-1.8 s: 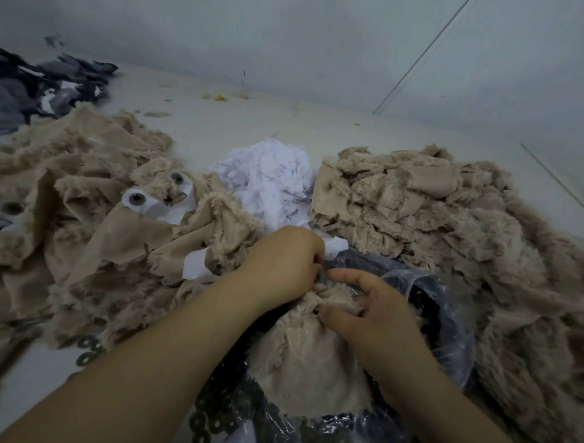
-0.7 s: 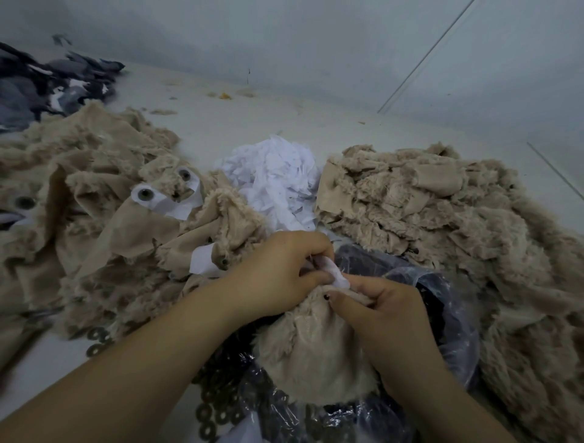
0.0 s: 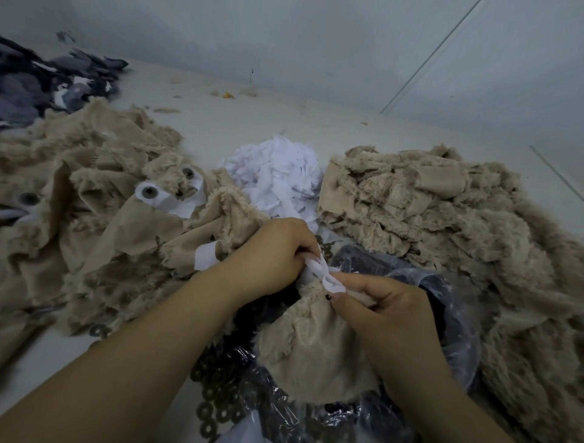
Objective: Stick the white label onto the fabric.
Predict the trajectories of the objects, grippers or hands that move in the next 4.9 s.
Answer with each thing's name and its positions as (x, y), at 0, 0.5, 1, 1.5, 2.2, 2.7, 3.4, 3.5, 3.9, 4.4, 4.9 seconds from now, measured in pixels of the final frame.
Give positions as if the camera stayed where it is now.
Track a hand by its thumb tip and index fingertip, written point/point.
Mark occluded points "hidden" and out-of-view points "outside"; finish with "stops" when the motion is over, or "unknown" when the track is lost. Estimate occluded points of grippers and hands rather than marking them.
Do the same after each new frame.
beige furry fabric piece: (317, 347) (316, 346) (317, 344) (316, 347) (316, 347) (317, 345) (315, 362) (310, 367) (321, 368) (326, 373) (315, 361)
white label strip: (325, 274) (320, 264) (327, 260) (340, 259) (340, 270) (309, 229) (323, 273) (326, 270) (346, 297) (352, 295) (347, 267)
left hand: (303, 250)/(317, 257) (287, 230)/(293, 237) (304, 246)/(321, 248) (334, 263)/(314, 282) (331, 265)/(329, 269) (303, 224)/(303, 240) (309, 259)/(309, 272) (320, 255)/(314, 272) (329, 304)/(341, 296) (324, 309)/(345, 303) (321, 256)/(328, 270)
right hand: (326, 291)/(325, 271) (330, 291)/(331, 282) (331, 289)/(338, 269) (326, 290)/(332, 256) (329, 293)/(329, 290) (332, 292)/(332, 280) (323, 312)/(329, 293) (316, 317)/(319, 299) (325, 312)/(352, 254) (329, 307)/(337, 269) (327, 306)/(333, 272)

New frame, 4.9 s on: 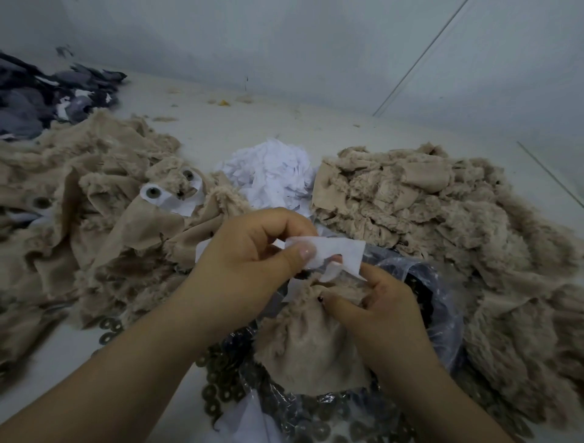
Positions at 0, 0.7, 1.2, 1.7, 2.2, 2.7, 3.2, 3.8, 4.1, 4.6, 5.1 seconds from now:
beige furry fabric piece: (310, 343) (309, 349) (308, 356) (318, 359) (315, 344) (314, 345) (313, 346) (311, 353) (314, 346) (320, 356) (320, 357)
white label strip: (333, 251) (330, 269) (330, 273) (366, 275) (361, 291) (355, 300) (350, 304) (343, 317) (351, 273) (310, 278) (324, 281)
left hand: (310, 242)/(316, 254) (323, 272)/(318, 249) (309, 276)/(323, 265) (334, 279)/(333, 284) (312, 263)/(313, 259) (327, 288)/(321, 287) (327, 296)/(312, 302) (325, 296)/(310, 305) (319, 286)/(307, 298) (312, 291)/(297, 311) (316, 288)/(306, 302)
right hand: (320, 293)/(324, 261) (317, 297)/(311, 286) (311, 302)/(305, 287) (321, 297)/(323, 313) (314, 279)/(321, 277) (327, 306)/(314, 264) (317, 294)/(330, 298) (320, 295)/(320, 284) (335, 281)/(315, 290) (307, 292)/(311, 286) (320, 287)/(311, 291)

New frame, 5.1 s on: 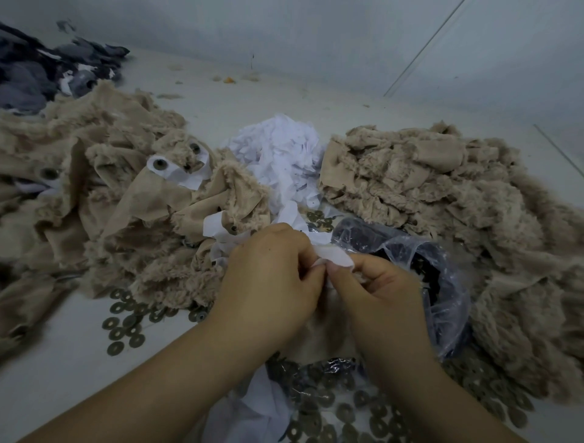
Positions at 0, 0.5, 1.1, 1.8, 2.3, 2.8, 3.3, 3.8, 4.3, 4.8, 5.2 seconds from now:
beige furry fabric piece: (327, 327) (320, 321) (309, 326) (307, 324) (299, 323) (289, 339) (291, 347) (293, 346) (287, 348) (290, 348) (282, 352)
white label strip: (332, 254) (335, 256) (337, 265) (339, 265) (323, 260) (304, 276) (305, 281) (300, 278) (298, 281) (310, 276) (302, 278)
left hand: (324, 262)/(314, 274) (323, 266)/(320, 270) (319, 276)/(315, 273) (274, 278)/(264, 279) (217, 337)/(220, 314) (219, 324)/(216, 321) (277, 280)/(280, 279) (272, 288)/(274, 283) (275, 291)/(277, 277) (282, 296)/(282, 293) (280, 295)/(281, 289)
right hand: (328, 261)/(319, 264) (331, 260)/(323, 253) (325, 268)/(315, 262) (324, 267)/(319, 273) (311, 262)/(308, 270) (287, 280)/(287, 283) (281, 281)/(278, 292) (282, 281)/(280, 281) (283, 279)/(275, 283) (285, 282)/(283, 266) (283, 281)/(274, 277)

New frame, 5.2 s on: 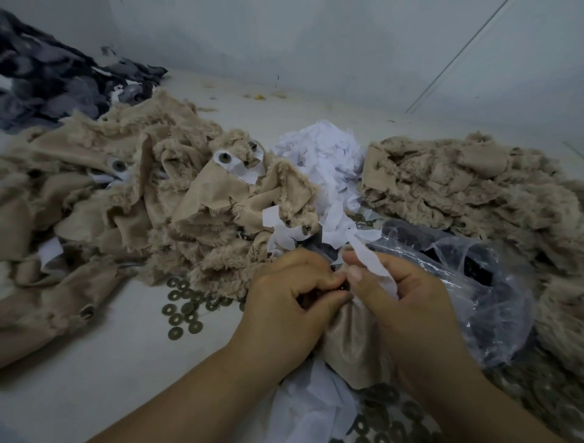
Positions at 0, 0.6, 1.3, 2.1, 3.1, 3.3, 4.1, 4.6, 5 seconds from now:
beige furry fabric piece: (351, 338) (349, 325) (357, 331) (372, 311) (363, 315) (356, 315) (352, 316) (348, 318) (356, 323)
white label strip: (372, 263) (389, 293) (397, 343) (356, 340) (346, 346) (336, 335) (320, 349) (322, 356) (337, 352)
small dark washer: (344, 286) (342, 317) (335, 339) hidden hidden hidden hidden hidden hidden
left hand: (345, 283)/(345, 276) (337, 255)/(348, 282) (337, 272)/(343, 261) (362, 292)/(349, 295) (370, 300)/(361, 302) (351, 292)/(338, 293) (326, 266)/(330, 274) (324, 264)/(326, 278) (367, 299)/(329, 285)
right hand: (351, 267)/(343, 261) (369, 263)/(353, 274) (364, 269)/(343, 279) (390, 278)/(337, 266) (351, 265)/(311, 275) (351, 273)/(321, 305) (335, 294)/(313, 280) (349, 273)/(318, 280) (343, 277)/(323, 289)

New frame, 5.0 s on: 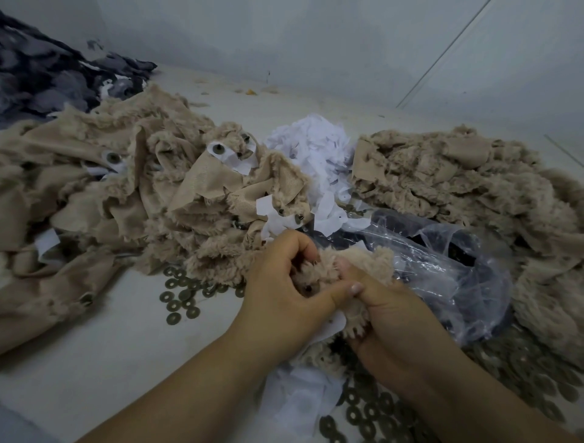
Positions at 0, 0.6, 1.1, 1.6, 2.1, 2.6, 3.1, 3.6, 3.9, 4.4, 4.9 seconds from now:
beige furry fabric piece: (347, 301) (337, 305) (339, 306) (344, 300) (349, 301) (339, 301) (338, 306) (331, 290) (328, 286) (332, 291) (332, 289)
white label strip: (328, 329) (314, 330) (314, 331) (318, 320) (334, 305) (313, 289) (314, 292) (305, 280) (300, 274) (308, 281) (308, 280)
left hand: (356, 278)/(321, 267) (315, 246)/(315, 273) (320, 252)/(316, 277) (319, 246)/(320, 256) (345, 305)/(333, 297) (334, 261)/(318, 262) (334, 265)/(321, 270) (318, 252)/(312, 255) (310, 243)/(304, 254) (319, 254)/(313, 260) (326, 251)/(313, 254)
right hand: (334, 259)/(315, 273) (336, 258)/(310, 262) (332, 266)/(301, 263) (338, 262)/(298, 263) (340, 261)/(299, 266) (335, 261)/(306, 253) (335, 263)/(305, 256) (378, 284)/(366, 288) (362, 293)/(373, 266) (369, 275)/(358, 257) (356, 273)/(351, 268)

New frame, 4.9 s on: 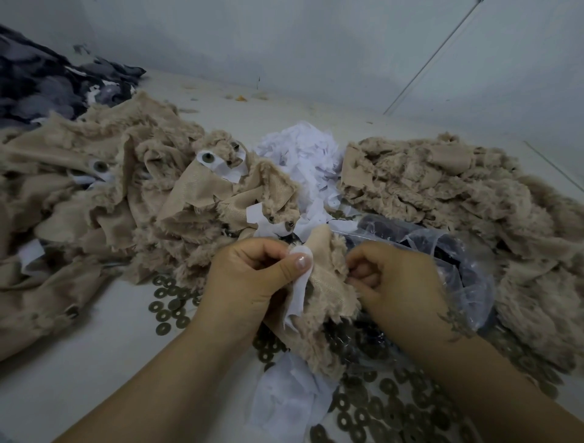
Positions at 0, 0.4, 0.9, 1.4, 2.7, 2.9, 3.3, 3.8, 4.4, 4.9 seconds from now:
beige furry fabric piece: (321, 297) (321, 303) (325, 309) (319, 313) (324, 317) (323, 319) (326, 323) (325, 323) (326, 321) (320, 322)
white label strip: (297, 288) (300, 296) (305, 300) (305, 300) (312, 306) (316, 303) (326, 300) (318, 307) (318, 308) (317, 296)
left hand: (315, 259)/(302, 262) (320, 264)/(310, 263) (320, 267)/(314, 269) (322, 271)/(311, 274) (317, 274)/(317, 288) (315, 273)/(313, 290) (322, 276)/(326, 276) (320, 270)/(326, 270) (327, 278)/(327, 277) (325, 274)/(325, 266)
right hand: (346, 279)/(340, 274) (325, 291)/(307, 277) (330, 272)/(326, 259) (324, 285)/(328, 281) (328, 267)/(326, 275) (326, 271)/(325, 272) (331, 270)/(326, 263) (326, 271)/(323, 264) (328, 273)/(320, 283) (336, 266)/(315, 273)

